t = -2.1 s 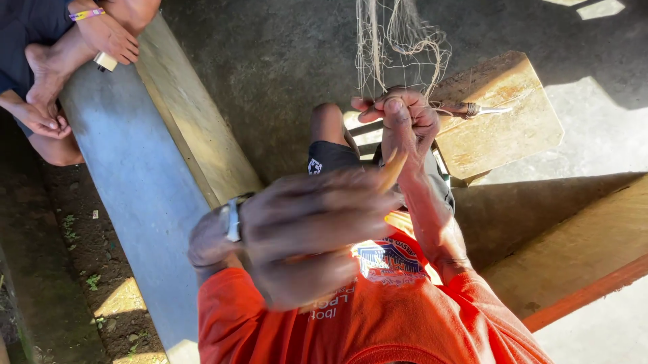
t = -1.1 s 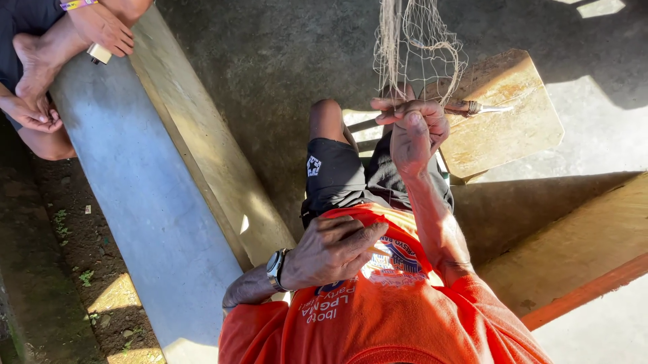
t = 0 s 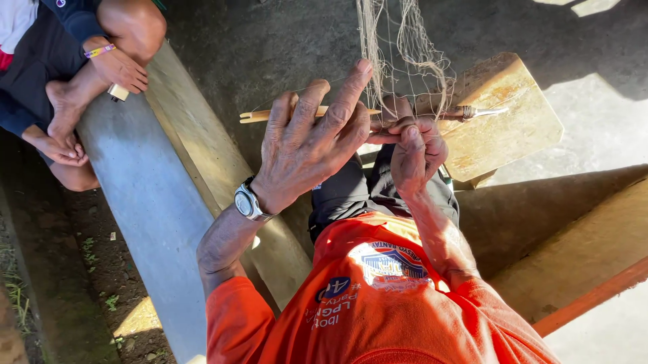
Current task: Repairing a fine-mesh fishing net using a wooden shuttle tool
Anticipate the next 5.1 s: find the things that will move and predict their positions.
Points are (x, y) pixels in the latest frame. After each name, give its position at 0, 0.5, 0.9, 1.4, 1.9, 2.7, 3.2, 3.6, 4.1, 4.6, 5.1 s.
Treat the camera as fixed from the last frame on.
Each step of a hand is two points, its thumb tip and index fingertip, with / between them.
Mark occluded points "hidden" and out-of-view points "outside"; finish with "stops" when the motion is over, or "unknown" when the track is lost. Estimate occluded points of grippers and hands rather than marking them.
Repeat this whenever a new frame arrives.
wooden netting shuttle: (312, 112) (344, 118) (388, 317) (345, 266) (314, 228) (326, 130) (345, 112) (334, 107) (373, 99) (404, 112) (378, 109)
fine-mesh fishing net: (403, 56) (378, 57) (372, 63) (392, 69) (400, 59) (398, 56) (394, 56) (376, 47) (444, 36) (463, 43) (429, 56)
left hand: (353, 109)/(355, 113) (369, 135)/(376, 120) (353, 195)/(366, 178) (362, 232)/(373, 218) (338, 222)/(352, 217) (359, 124)/(363, 114) (380, 102)/(386, 105) (373, 103)/(373, 108) (404, 104)/(404, 110) (434, 103)/(440, 109) (402, 91)/(405, 99)
right hand: (411, 129)/(397, 132) (396, 128)/(387, 136) (386, 123)/(367, 127) (429, 133)/(393, 121) (437, 117)/(415, 102) (422, 131)/(393, 112) (420, 113)/(410, 91) (405, 98)/(386, 85) (487, 93)/(480, 82) (493, 122)/(491, 116) (452, 140)/(450, 122)

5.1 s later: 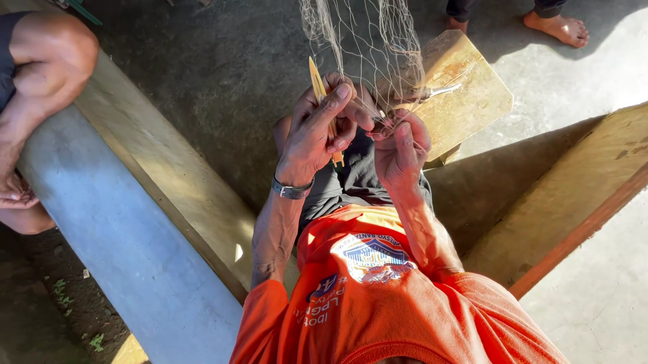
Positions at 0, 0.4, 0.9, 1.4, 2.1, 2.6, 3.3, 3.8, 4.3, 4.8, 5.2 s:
wooden netting shuttle: (325, 109) (282, 127) (265, 121) (286, 121) (297, 110) (320, 103) (339, 96) (339, 92) (337, 95) (320, 145) (271, 300)
fine-mesh fishing net: (369, 49) (299, 49) (324, 44) (341, 33) (337, 13) outside (369, 19) (364, 17) (361, 28) (379, 35) (369, 30)
left hand: (345, 88)/(350, 95) (316, 119)/(317, 130) (292, 108)/(304, 109) (317, 111)/(321, 113) (335, 105)/(338, 106) (356, 106)/(353, 105) (375, 97)/(374, 88) (370, 86)/(380, 63) (369, 97)/(370, 95) (329, 141)/(333, 106) (276, 264)/(292, 255)
right hand: (406, 128)/(401, 110) (371, 136)/(326, 164) (348, 124)/(345, 116) (386, 114)/(380, 112) (388, 100)/(386, 99) (414, 100)/(411, 101) (419, 103)/(416, 104) (418, 105)/(415, 106) (410, 103)/(409, 104) (407, 100)/(406, 106) (393, 93)/(395, 95)

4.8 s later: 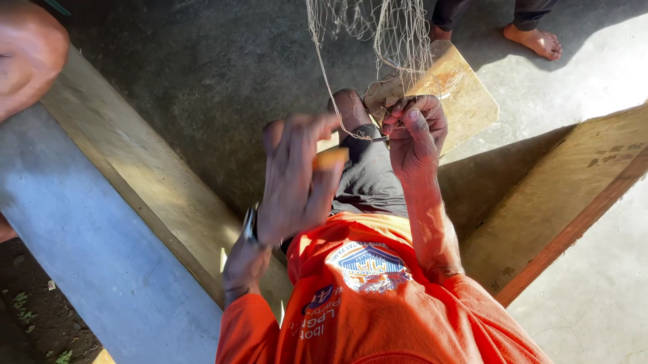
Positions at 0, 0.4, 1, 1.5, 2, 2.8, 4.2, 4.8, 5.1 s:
wooden netting shuttle: (326, 160) (277, 329) (399, 206) (403, 204) (343, 133) (346, 110) (355, 251) (342, 174) (339, 161)
fine-mesh fishing net: (383, 44) (372, 38) (359, 40) (361, 42) (357, 42) (338, 15) (346, 47) (348, 43) (352, 45)
left hand: (335, 155)/(340, 119) (283, 290)/(297, 277) (397, 216)/(422, 208) (398, 215)/(413, 207) (346, 141)/(344, 133) (357, 116)/(324, 87) (360, 256)/(376, 246) (344, 150)/(327, 112) (335, 134)/(325, 100)
right hand: (410, 111)/(408, 117) (395, 103)/(396, 106) (397, 109)/(389, 104) (384, 114)/(395, 108) (372, 118)/(384, 114) (360, 119)/(373, 114) (375, 116)/(368, 109) (361, 122)/(375, 114) (358, 123)/(373, 116)

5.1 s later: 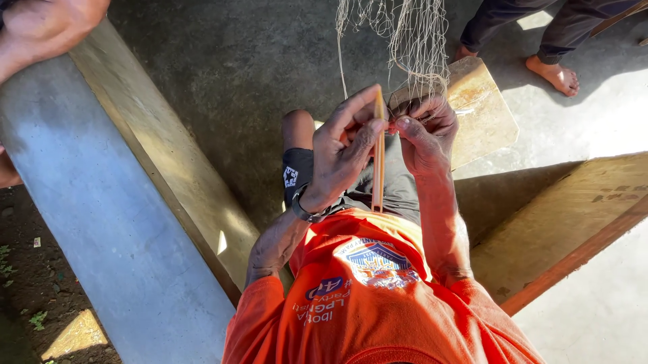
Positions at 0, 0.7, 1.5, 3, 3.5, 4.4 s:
wooden netting shuttle: (379, 152) (368, 150) (309, 191) (336, 235) (338, 231) (319, 214)
fine-mesh fishing net: (405, 44) (405, 40) (403, 51) (397, 66) (399, 37) (393, 44)
left hand: (380, 125)/(375, 91) (372, 161)/(359, 155) (329, 189)/(332, 181) (356, 226)/(366, 223) (356, 226)/(364, 225) (339, 211)/(346, 207)
right hand: (397, 121)/(411, 116) (406, 119)/(412, 115) (418, 114)/(419, 116) (384, 140)/(403, 133) (399, 131)/(424, 128) (431, 101)/(435, 107)

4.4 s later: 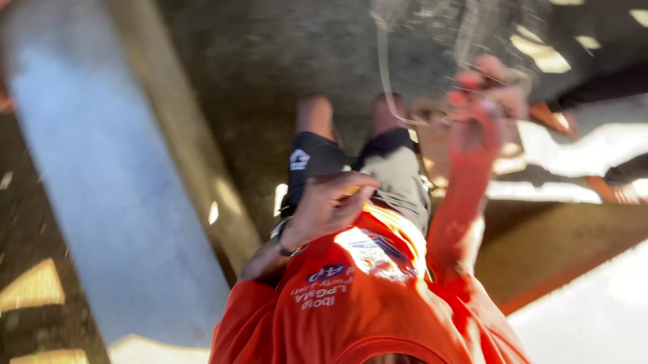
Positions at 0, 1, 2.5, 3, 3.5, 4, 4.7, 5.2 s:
wooden netting shuttle: (349, 190) (350, 189) (369, 217) (363, 220) (393, 244) (396, 115) (445, 126) (388, 164)
fine-mesh fishing net: (461, 40) (478, 76) (470, 64) (485, 54) (497, 44) (495, 52) (466, 53) (482, 62)
left hand: (370, 191)/(378, 188) (373, 186)/(380, 184) (390, 214)/(402, 214) (391, 220)/(402, 213) (407, 255)/(441, 216) (435, 125)/(453, 116) (471, 147)/(485, 144) (394, 171)/(398, 146)
right hand: (483, 104)/(483, 111) (479, 126)/(476, 128) (448, 113)/(451, 115) (448, 139)/(456, 129) (456, 140)/(469, 136) (478, 141)/(471, 141) (455, 132)/(447, 132) (469, 125)/(458, 128)

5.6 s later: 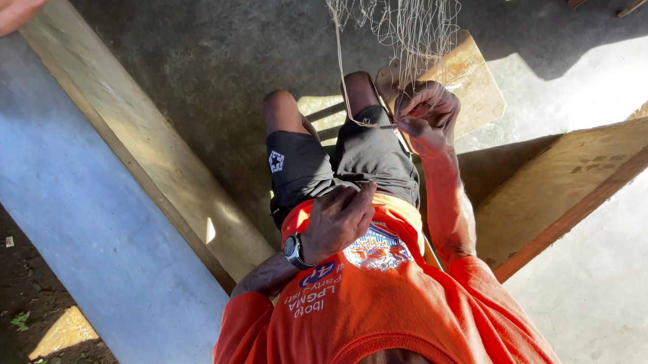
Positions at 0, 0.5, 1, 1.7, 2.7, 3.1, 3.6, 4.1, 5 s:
wooden netting shuttle: (343, 140) (349, 119) (355, 96) (329, 286) (381, 222) (370, 115) (366, 128) (372, 127) (412, 148)
fine-mesh fishing net: (407, 36) (416, 38) (406, 18) (410, 24) (428, 34) (423, 27) (425, 36) (425, 38) (401, 41)
left hand: (369, 199)/(377, 182) (387, 210)/(397, 191) (382, 97)/(390, 88) (363, 264)/(372, 241) (396, 238)/(417, 200) (380, 123)/(395, 109) (385, 130)/(398, 117) (390, 129)/(401, 125) (410, 146)/(413, 141)
right hand: (392, 111)/(398, 106) (391, 129)/(405, 108) (420, 103)/(410, 107) (419, 84)/(408, 94) (404, 127)/(421, 102) (443, 107)/(425, 108) (446, 111)/(427, 113) (450, 108)/(428, 114) (412, 103)/(395, 102)

